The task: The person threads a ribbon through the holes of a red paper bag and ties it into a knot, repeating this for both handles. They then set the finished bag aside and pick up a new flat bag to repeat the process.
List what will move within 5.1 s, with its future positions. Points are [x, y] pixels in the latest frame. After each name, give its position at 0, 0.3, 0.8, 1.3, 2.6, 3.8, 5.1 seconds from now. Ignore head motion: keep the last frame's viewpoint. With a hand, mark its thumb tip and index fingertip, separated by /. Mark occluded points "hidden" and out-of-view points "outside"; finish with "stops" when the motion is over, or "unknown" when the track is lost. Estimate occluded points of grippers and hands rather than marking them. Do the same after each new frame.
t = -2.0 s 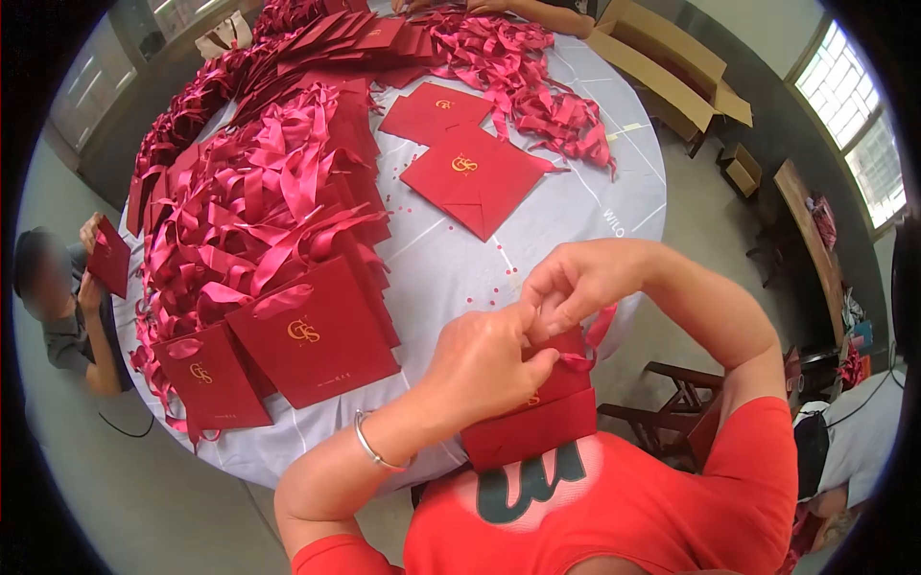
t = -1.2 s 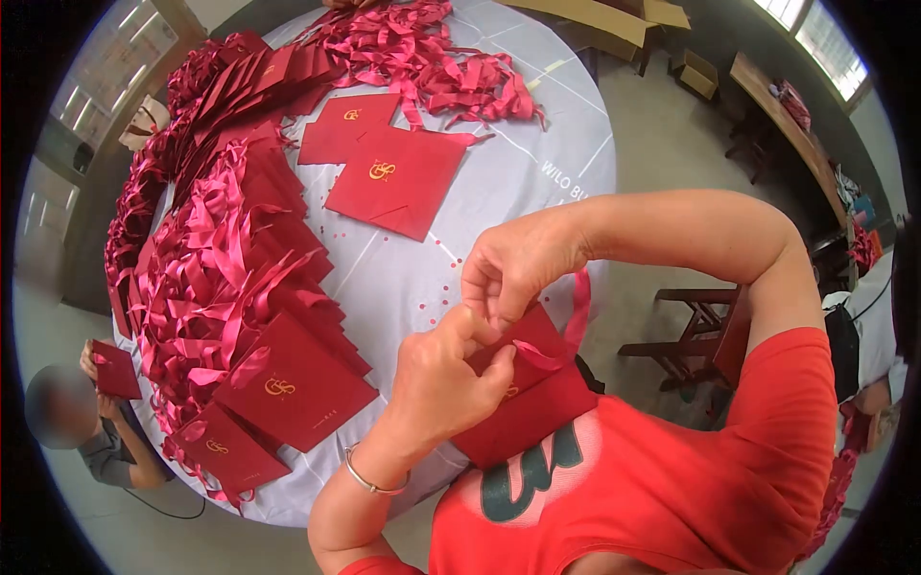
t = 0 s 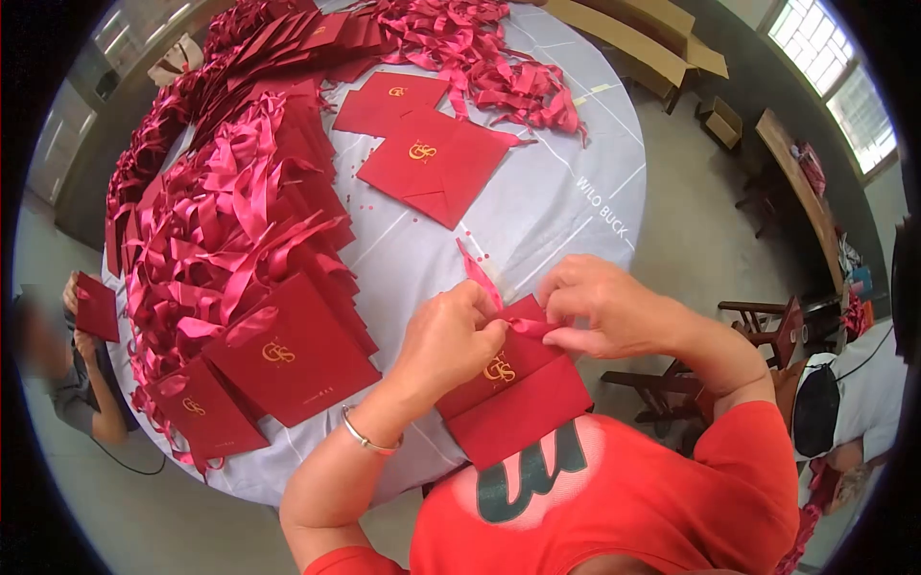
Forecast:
red paper bag with gold logo: [511, 382] [507, 386] [500, 398] [516, 377] [506, 388] [535, 383] [534, 375]
pink satin ribbon: [530, 328] [556, 326] [518, 340] [543, 316] [490, 289] [560, 365] [506, 328]
left hand: [495, 323]/[480, 319] [488, 322]/[476, 317] [467, 337]/[483, 322] [457, 341]/[470, 337] [455, 339]/[470, 341] [484, 362]/[473, 353] [480, 361]/[474, 336]
right hand: [555, 340]/[560, 321] [612, 337]/[590, 313] [514, 323]/[507, 313] [529, 300]/[518, 289] [490, 345]/[487, 339] [495, 336]/[474, 340] [464, 249]/[465, 235]

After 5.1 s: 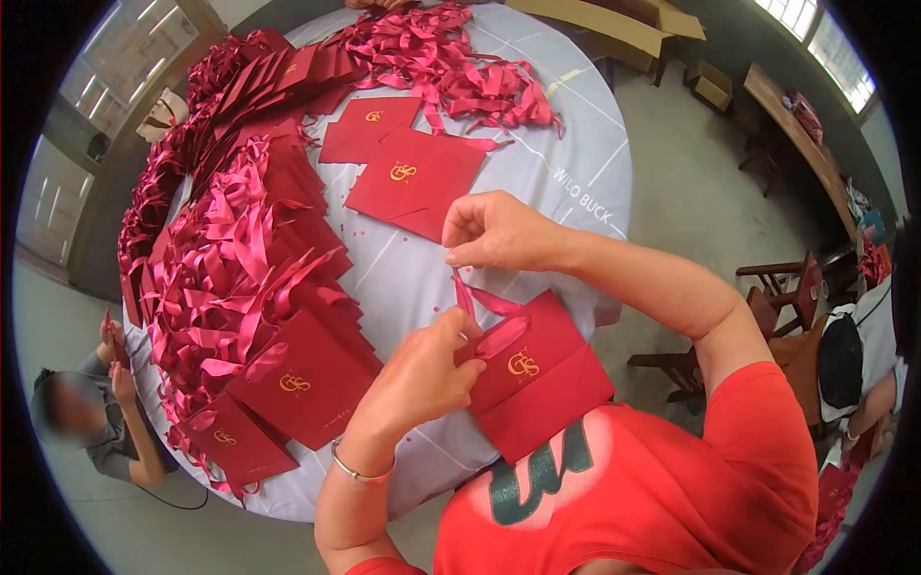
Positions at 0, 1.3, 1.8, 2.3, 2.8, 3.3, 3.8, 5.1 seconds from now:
red paper bag with gold logo: [532, 374] [534, 383] [532, 382] [531, 379] [531, 380] [538, 379] [537, 378] [463, 216]
left hand: [478, 366]/[469, 343] [474, 360]/[471, 347] [471, 358]/[469, 345] [468, 358]/[470, 349] [461, 356]/[476, 342] [470, 361]/[482, 341] [468, 359]/[482, 345] [412, 288]/[410, 273]
right hand: [450, 261]/[449, 247] [520, 332]/[511, 313] [530, 328]/[535, 316] [477, 271]/[489, 257] [460, 296]/[466, 281] [465, 289]/[455, 276] [452, 261]/[455, 263] [510, 223]/[496, 185]

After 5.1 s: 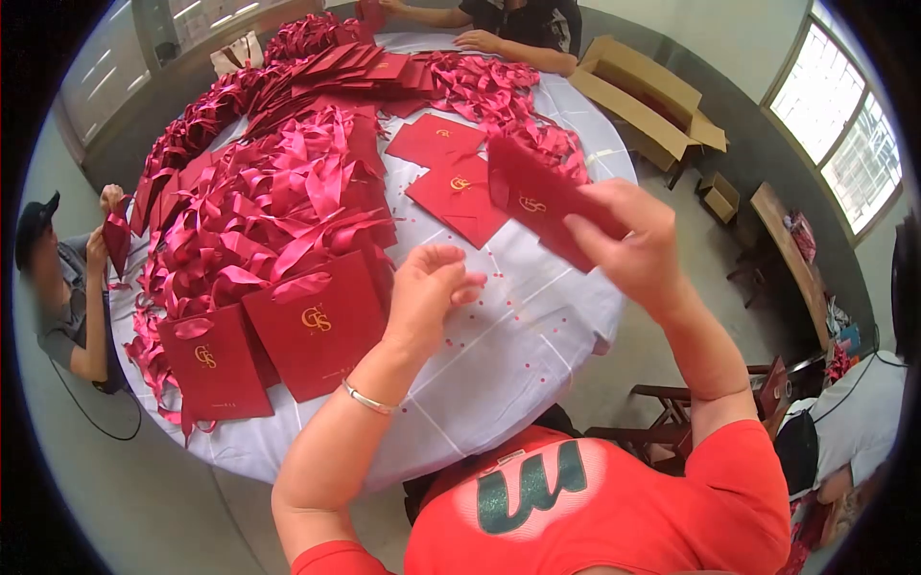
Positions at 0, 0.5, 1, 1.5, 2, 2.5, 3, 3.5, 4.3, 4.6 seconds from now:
red paper bag with gold logo: [547, 206] [522, 318] [515, 324] [515, 324] [511, 327] [500, 338] [514, 352] [538, 332] [537, 339] [524, 350]
pink satin ribbon: hidden [482, 248] [482, 248] [482, 248] [472, 251] [484, 260] [498, 272] [549, 273] [509, 303] [517, 276]
pink satin ribbon: hidden [531, 179] [532, 179] [543, 193] [547, 213] [542, 220] [547, 211] [568, 192] [578, 205] [559, 216]
left hand: [463, 266]/[462, 255] [475, 310]/[475, 315] [451, 293]/[433, 283] [429, 269]/[429, 263] [473, 308]/[476, 301] [493, 304]/[488, 302] [502, 322]/[506, 321] [539, 354]/[549, 325] [548, 365]/[558, 337] [515, 316]/[512, 314]
right hand: [575, 220]/[576, 191] [524, 389]/[508, 356] [549, 191]/[550, 182] [578, 261]/[575, 258] [560, 313]/[562, 300] [518, 359]/[519, 345] [539, 308]/[537, 298] [593, 285]/[579, 289] [577, 275]/[573, 276] [552, 298]/[556, 285]

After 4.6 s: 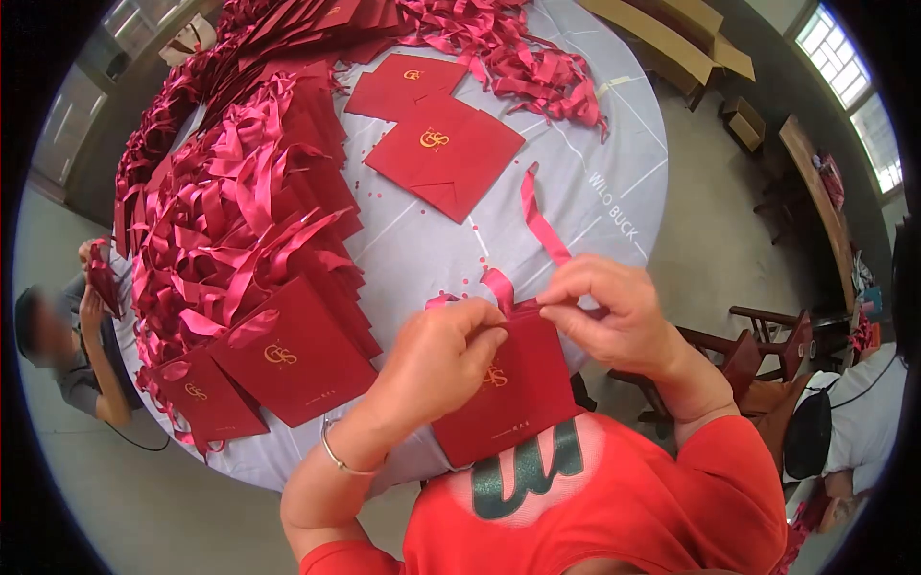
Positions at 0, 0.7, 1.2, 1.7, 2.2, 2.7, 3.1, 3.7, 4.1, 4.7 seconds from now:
red paper bag with gold logo: [507, 388] [497, 390] [495, 403] [510, 412] [512, 407] [517, 401] [517, 404] [515, 414] [513, 407] [514, 406]
pink satin ribbon: [498, 286] [492, 283] [475, 279] [442, 321] [439, 321] [440, 322] [441, 321] [482, 304] [440, 324] [437, 323]
pink satin ribbon: [544, 230] [544, 242] [544, 248] [530, 228] [549, 340] [519, 304] [527, 273] [567, 255] [518, 308] [515, 287]
left hand: [501, 330]/[498, 324] [485, 322]/[500, 327] [479, 324]/[496, 327] [520, 342]/[506, 337] [514, 342]/[493, 335] [512, 347]/[500, 339] [508, 344]/[498, 338] [512, 340]/[496, 345] [511, 339]/[499, 337] [508, 339]/[498, 337]
right hand: [547, 310]/[551, 299] [528, 337]/[524, 327] [512, 345]/[513, 335] [512, 318]/[501, 313] [501, 321]/[496, 301] [496, 246]/[498, 233] [530, 253]/[553, 280] [600, 178]/[594, 191] [486, 271]/[515, 263] [493, 241]/[509, 247]

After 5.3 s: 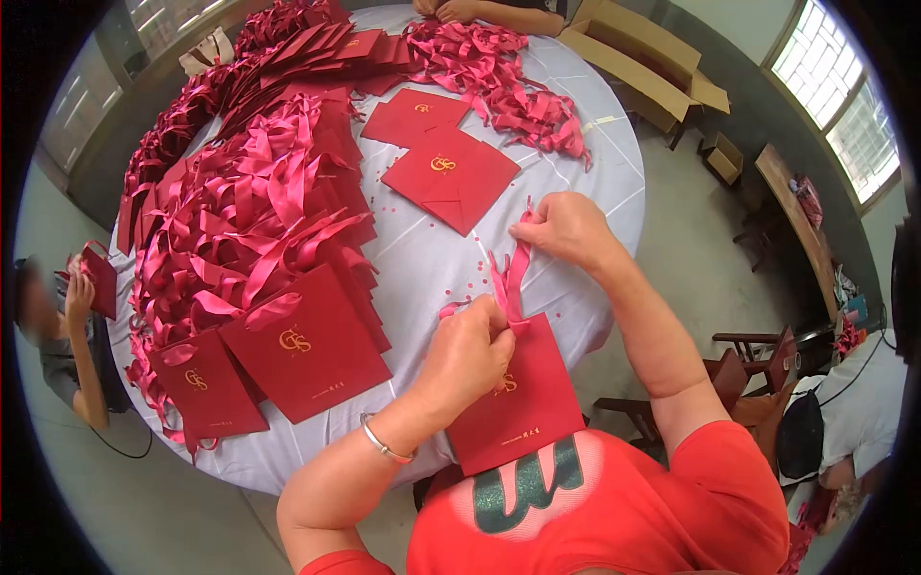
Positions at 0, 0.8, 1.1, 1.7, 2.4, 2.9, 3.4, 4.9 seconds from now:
red paper bag with gold logo: [515, 395] [509, 395] [509, 394] [530, 368] [527, 370] [524, 375] [527, 385] [555, 371]
pink satin ribbon: [453, 309] [492, 285] [492, 282] [522, 270] [515, 268] [512, 270] [508, 267] [440, 303]
pink satin ribbon: [517, 273] [559, 347] [533, 339] [561, 316] [533, 281] [530, 279] [525, 271] [563, 411]
left hand: [508, 331]/[499, 335] [499, 327]/[498, 333] [491, 325]/[497, 322] [479, 335]/[490, 335] [476, 328]/[491, 332] [471, 332]/[488, 335] [461, 338]/[483, 340] [496, 360]/[484, 342]
right hand: [521, 229]/[545, 236] [661, 353]/[655, 348] [566, 351]/[563, 340] [558, 296]/[554, 291] [531, 324]/[528, 315] [510, 339]/[511, 331] [497, 343]/[501, 333] [505, 335]/[483, 330]

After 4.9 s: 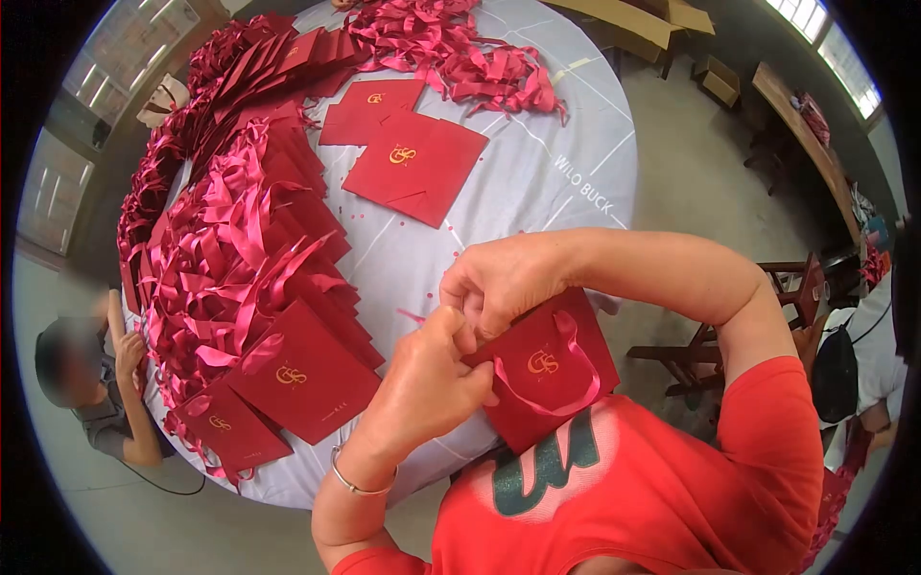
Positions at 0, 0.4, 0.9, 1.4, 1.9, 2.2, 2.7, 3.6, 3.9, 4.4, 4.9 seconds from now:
red paper bag with gold logo: [547, 368] [553, 365] [517, 350] [512, 358] [501, 374] [510, 360] [501, 360] [510, 371] [509, 372] stops
pink satin ribbon: [412, 316] [421, 323] [400, 304] [415, 291] [436, 283] [437, 274] [409, 275] [455, 270] [444, 265] [424, 280] [415, 295]
pink satin ribbon: [561, 408] [538, 346] [496, 314] [491, 323] [481, 352] [485, 336] [480, 328] [493, 335] [492, 336] [490, 336] [484, 334]
left hand: [481, 366]/[464, 350] [493, 368]/[471, 354] [459, 359]/[452, 348] [431, 305]/[421, 322] [430, 285]/[452, 293] [429, 279]/[451, 278] [409, 274]/[430, 274] [443, 294]/[426, 257] [444, 295]/[430, 260] [418, 285]/[412, 250] [379, 263]/[409, 242]
right hand: [488, 337]/[466, 333] [429, 261]/[421, 252] [513, 267]/[525, 245] [525, 286]/[523, 259] [528, 309]/[502, 267] [515, 297]/[486, 256] [509, 338]/[487, 243] [485, 274]/[465, 199] [479, 250]/[464, 192] [477, 254]/[460, 212] [475, 256]/[463, 210]

